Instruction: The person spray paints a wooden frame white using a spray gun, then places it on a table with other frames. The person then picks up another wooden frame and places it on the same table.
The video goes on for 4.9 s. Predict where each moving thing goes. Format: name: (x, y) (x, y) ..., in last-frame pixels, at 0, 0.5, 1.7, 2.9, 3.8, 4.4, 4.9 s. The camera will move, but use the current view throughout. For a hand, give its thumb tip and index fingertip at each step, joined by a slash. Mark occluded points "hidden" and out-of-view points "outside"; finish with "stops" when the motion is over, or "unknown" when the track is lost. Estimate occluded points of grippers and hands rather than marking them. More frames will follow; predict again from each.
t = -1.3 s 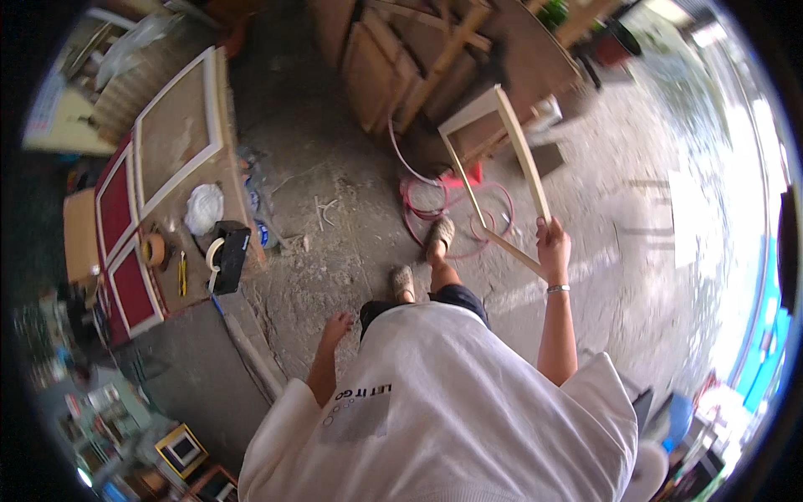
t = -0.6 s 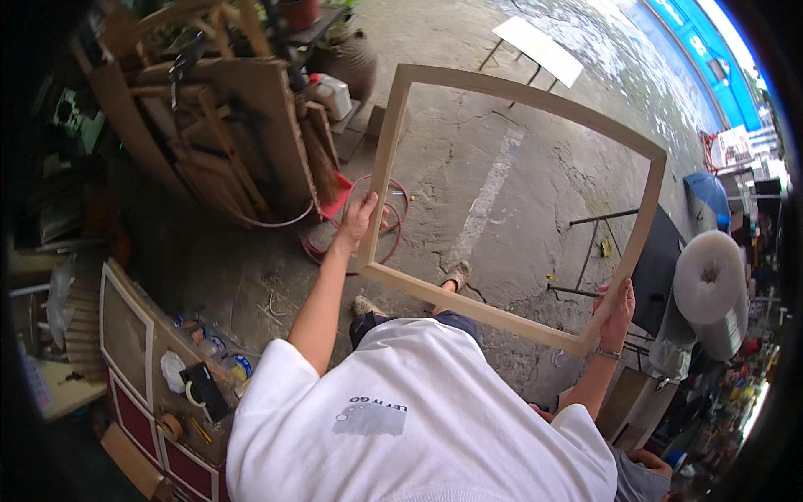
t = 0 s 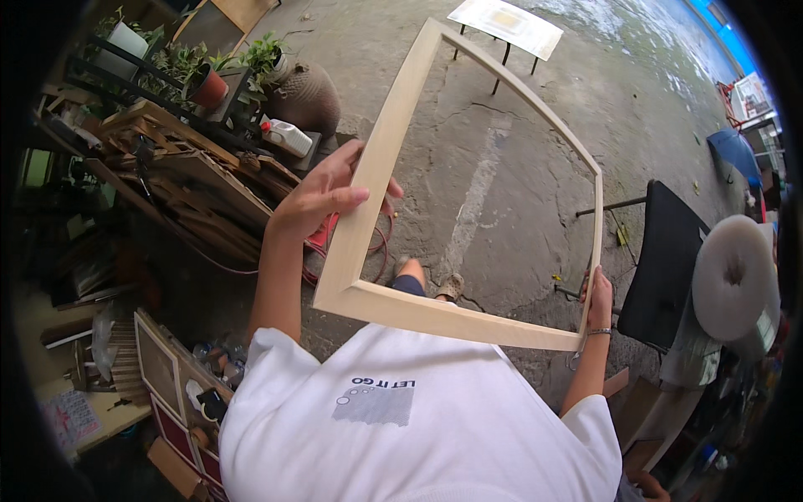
unpainted wooden frame: (477, 201) (513, 101) (339, 449) (325, 493) outside outside outside
grey-white sandpaper piece: (194, 393) (194, 393) (194, 393) (188, 365) (304, 456) (280, 495) (280, 491)
left hand: (369, 193)/(391, 149) (432, 49)/(437, 48) (363, 460)/(375, 468) (329, 501)/outside outside outside outside
right hand: (600, 265)/(587, 274) (635, 188)/(622, 198) (353, 263)/(357, 259) (183, 362)/(177, 356) (299, 460)/(300, 455) (277, 501)/(278, 495) (274, 493)/(280, 493)

